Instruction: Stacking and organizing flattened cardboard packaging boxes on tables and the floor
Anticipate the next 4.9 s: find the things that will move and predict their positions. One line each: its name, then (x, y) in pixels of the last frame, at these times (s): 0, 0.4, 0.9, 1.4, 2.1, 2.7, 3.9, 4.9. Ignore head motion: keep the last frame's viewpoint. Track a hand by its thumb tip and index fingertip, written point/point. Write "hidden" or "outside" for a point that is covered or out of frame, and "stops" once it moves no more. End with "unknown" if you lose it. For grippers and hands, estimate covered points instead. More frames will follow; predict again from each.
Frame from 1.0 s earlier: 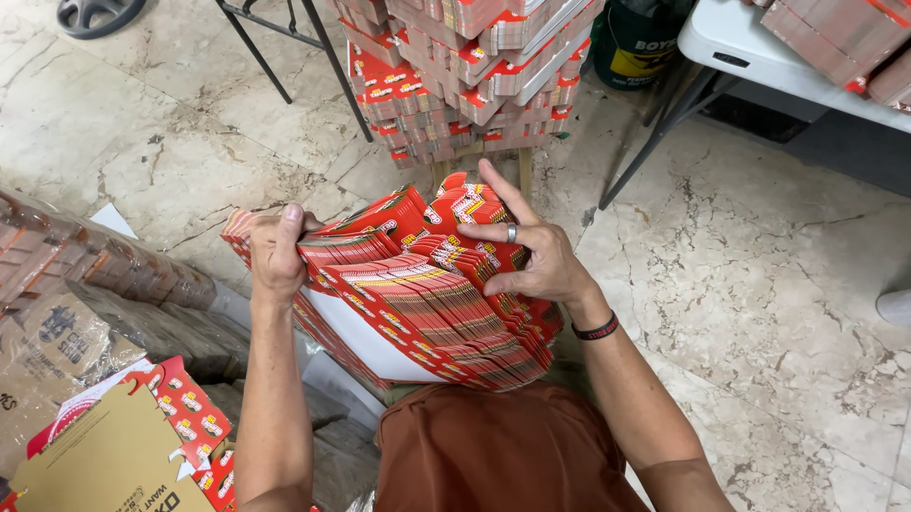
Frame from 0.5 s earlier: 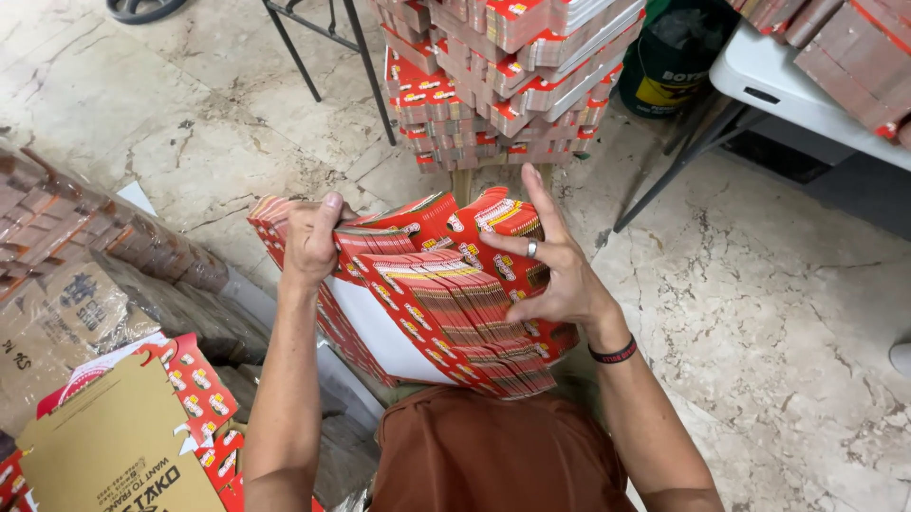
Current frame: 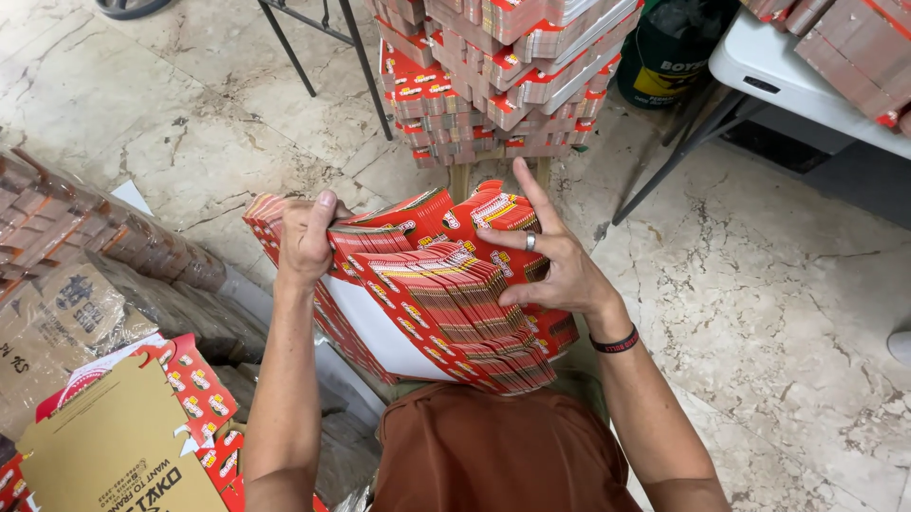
right hand: (494, 311)/(480, 235) (495, 280)/(492, 221) (493, 314)/(477, 234) (488, 309)/(479, 233) (491, 278)/(505, 211) (481, 319)/(471, 228) (478, 319)/(468, 239) (474, 309)/(461, 240)

